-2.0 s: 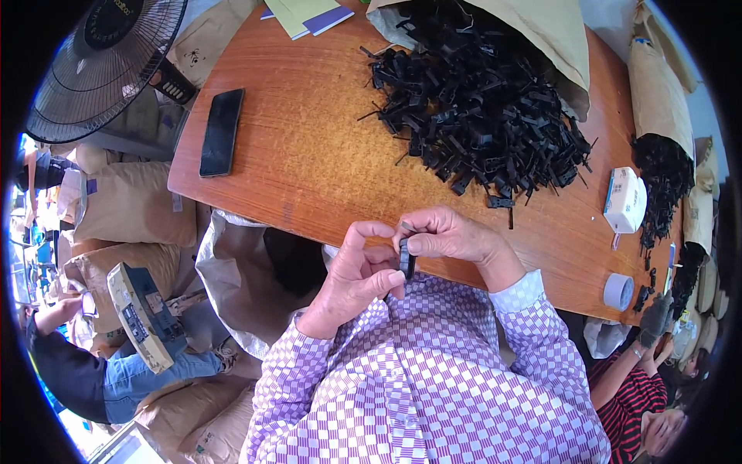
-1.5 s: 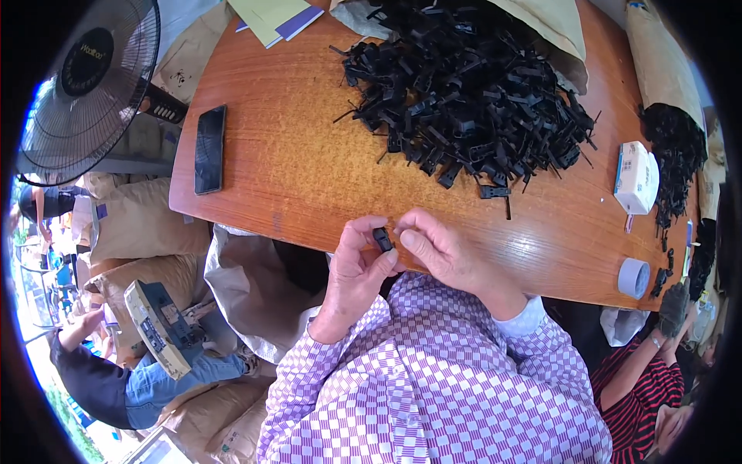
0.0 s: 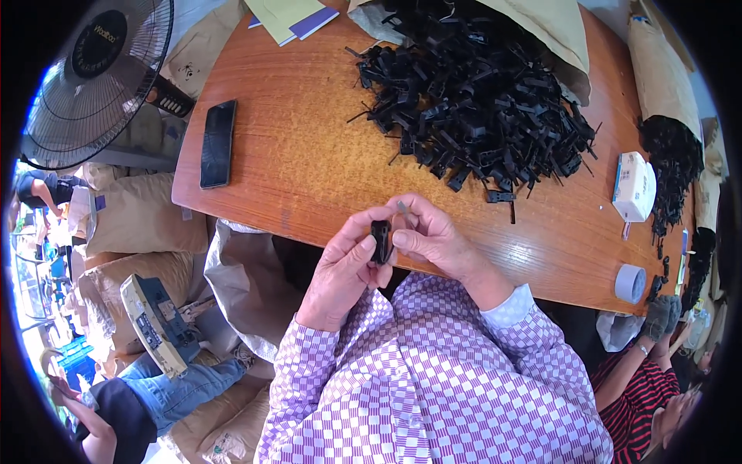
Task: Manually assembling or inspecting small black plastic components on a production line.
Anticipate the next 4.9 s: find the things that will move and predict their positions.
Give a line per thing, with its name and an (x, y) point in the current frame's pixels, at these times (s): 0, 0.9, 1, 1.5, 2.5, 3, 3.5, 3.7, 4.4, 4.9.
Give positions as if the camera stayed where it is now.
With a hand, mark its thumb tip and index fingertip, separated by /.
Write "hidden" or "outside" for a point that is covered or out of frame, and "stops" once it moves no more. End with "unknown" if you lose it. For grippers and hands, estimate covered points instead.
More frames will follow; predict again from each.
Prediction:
small black plastic component: (380, 240) (384, 223) (374, 228) (377, 219) (324, 274) (329, 275) (333, 276) hidden hidden hidden
small black plastic component: (500, 196) (500, 196) (500, 196) (500, 196) (500, 196) (505, 200) (494, 208) (491, 212) (500, 218) (417, 244)
small metal trimming blade: (402, 209) (387, 225) hidden hidden hidden hidden hidden hidden hidden (432, 239)
left hand: (371, 235)/(383, 211) (381, 237)/(381, 209) (382, 241)/(379, 214) (376, 231)/(369, 204) (325, 278)/(321, 260) (322, 281)/(319, 269) (325, 280)/(327, 273) (325, 273)/(325, 265) (404, 287)/(400, 262) (424, 278)/(407, 224)
right hand: (395, 230)/(385, 220) (396, 229)/(378, 216) (389, 232)/(376, 218) (386, 217)/(373, 209) (506, 222)/(506, 206) (515, 208)/(520, 187) (512, 212)/(512, 199) (510, 215)/(510, 203) (493, 227)/(493, 216) (419, 253)/(415, 251)

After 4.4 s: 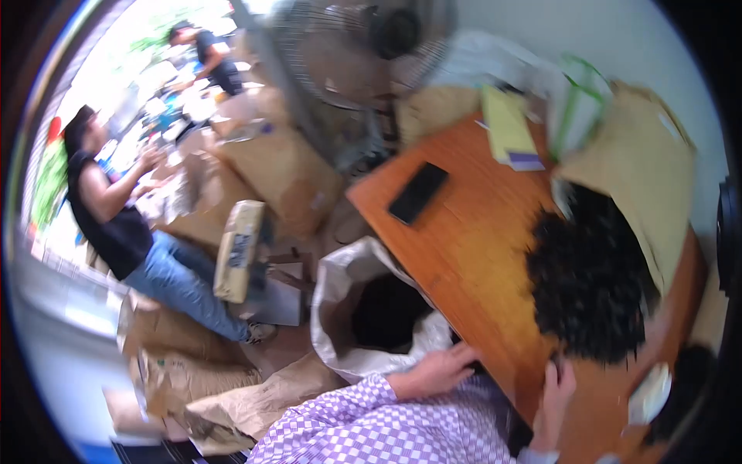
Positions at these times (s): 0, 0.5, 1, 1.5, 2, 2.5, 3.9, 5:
small black plastic component: (556, 360) (504, 347) (498, 341) (495, 343) (484, 331) (480, 334) (418, 317) hidden
small metal trimming blade: hidden (513, 349) (504, 348) (495, 346) (500, 338) (506, 328) hidden (548, 321)
left hand: (469, 373)/(478, 355) (493, 372)/(505, 331) (493, 352)/(502, 333) (488, 350)/(503, 333) (481, 335)/(492, 320) (478, 332)/(486, 317) (422, 323)/(427, 312) (487, 341)/(504, 319)
right hand: (548, 365)/(551, 358) (501, 354)/(498, 352) (510, 351)/(500, 338) (498, 350)/(497, 335) (488, 342)/(486, 327) (492, 336)/(490, 331) (511, 335)/(524, 325) (550, 331)/(554, 319)

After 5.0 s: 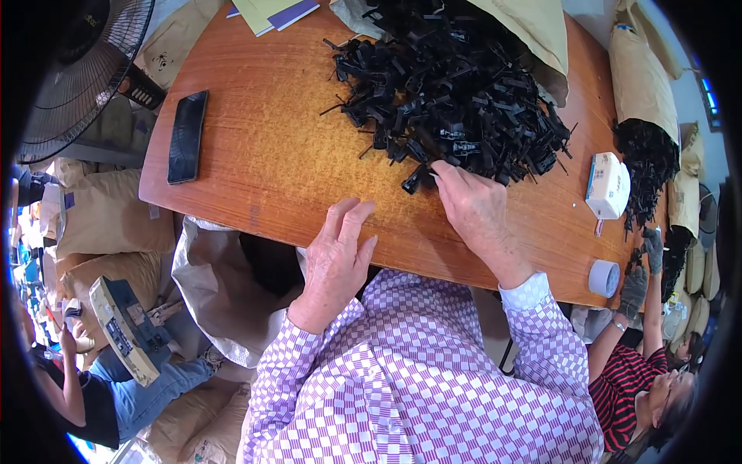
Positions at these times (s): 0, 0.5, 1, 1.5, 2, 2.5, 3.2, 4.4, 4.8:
small black plastic component: (415, 179) (398, 173) (380, 214) (368, 219) (360, 223) (350, 223) (364, 221) (355, 229) hidden
small metal trimming blade: (434, 173) (415, 156) (396, 193) (378, 221) (373, 218) (395, 198) (378, 210) (353, 237) (386, 189)
left hand: (369, 240)/(368, 206) (378, 237)/(363, 175) (392, 233)/(383, 196) (380, 232)/(370, 208) (368, 223)/(361, 205) (344, 224)/(351, 189) (368, 234)/(370, 202) (343, 239)/(345, 213) (272, 253)/(264, 229)
right hand: (444, 183)/(439, 168) (399, 185)/(393, 166) (387, 209)/(381, 208) (386, 225)/(383, 222) (375, 222)/(374, 221) (380, 213)/(372, 208) (381, 219)/(366, 210) (360, 234)/(346, 211) (443, 187)/(427, 166)

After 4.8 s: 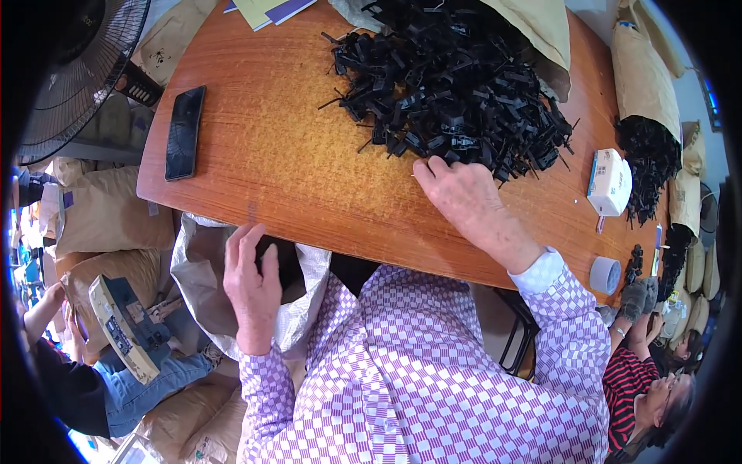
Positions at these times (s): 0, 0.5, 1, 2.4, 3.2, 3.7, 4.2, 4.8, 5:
small black plastic component: (420, 163) (407, 152) (407, 163) (366, 188) (377, 202) (305, 238) hidden hidden hidden
small black plastic component: hidden hidden hidden hidden (445, 176) (445, 176) (441, 170) (402, 234) (389, 220)
small metal trimming blade: (386, 185) (427, 127) (417, 151) hidden (388, 204) (419, 164) (446, 128) hidden hidden
left hand: (271, 249)/(263, 225) (416, 189)/(396, 127) (409, 181)/(404, 146) (360, 193)/(361, 159) (385, 215)/(382, 189) (315, 240)/(307, 229) (311, 225)/(311, 207) (393, 211)/(417, 200) (391, 223)/(397, 195)
right hand: (444, 183)/(427, 161) (408, 146)/(398, 130) (419, 156)/(400, 151) (401, 185)/(392, 180) (395, 208)/(388, 209) (373, 208)/(373, 197) (439, 142)/(443, 123) (424, 225)/(409, 210) (411, 231)/(398, 204)

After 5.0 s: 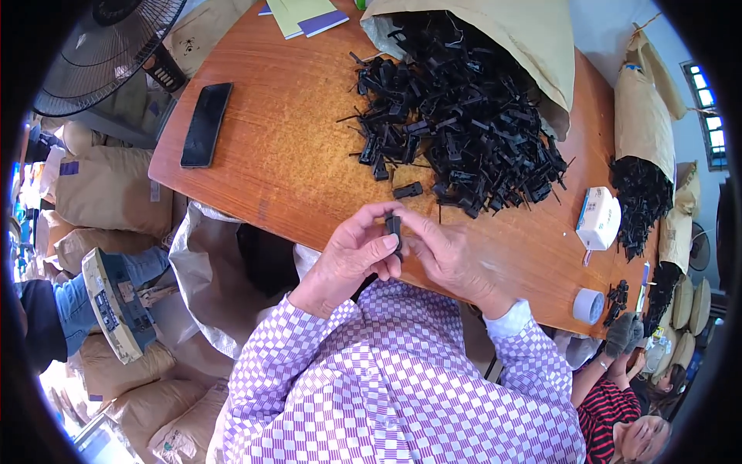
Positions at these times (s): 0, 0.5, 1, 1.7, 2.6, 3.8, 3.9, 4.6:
small black plastic component: (393, 232) (378, 227) (377, 230) (370, 220) (383, 227) hidden hidden hidden
small black plastic component: (408, 190) (408, 190) (408, 190) (408, 190) (408, 190) (403, 194) (400, 198) (376, 223)
small metal trimming blade: hidden hidden (389, 232) hidden (399, 216) hidden hidden hidden
left hand: (395, 235)/(402, 210) (385, 243)/(384, 209) (386, 243)/(381, 221) (381, 226)/(377, 211) (386, 241)/(393, 211) (310, 263)/(307, 237) (324, 257)/(318, 232) (380, 238)/(380, 211)
right hand: (411, 245)/(402, 218) (407, 248)/(394, 223) (395, 238)/(390, 235) (395, 227)/(390, 216) (398, 226)/(386, 215) (427, 205)/(416, 187) (426, 206)/(415, 188) (390, 231)/(384, 207)

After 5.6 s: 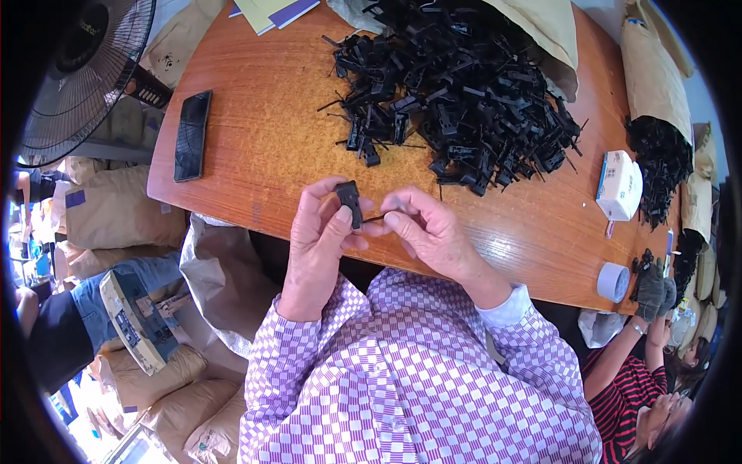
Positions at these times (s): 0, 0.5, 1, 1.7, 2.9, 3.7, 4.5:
small black plastic component: (349, 204) (375, 228) (356, 216) hidden hidden hidden hidden
small black plastic component: (450, 177) (450, 177) (450, 177) (449, 178) (365, 211) (374, 201) (376, 220)
small metal trimming blade: (394, 206) (392, 202) (366, 217) hidden (380, 213) (424, 202) (392, 210)
left hand: (345, 207)/(343, 181) (377, 238)/(375, 201) (368, 231)/(359, 202) (283, 254)/(280, 235) (380, 222)/(366, 200) (367, 200)/(369, 174) (380, 236)/(382, 199)
right hand: (390, 219)/(383, 205) (378, 225)/(383, 224) (372, 222)/(370, 224) (432, 203)/(447, 196) (387, 218)/(383, 213) (410, 214)/(401, 201) (394, 217)/(378, 205)

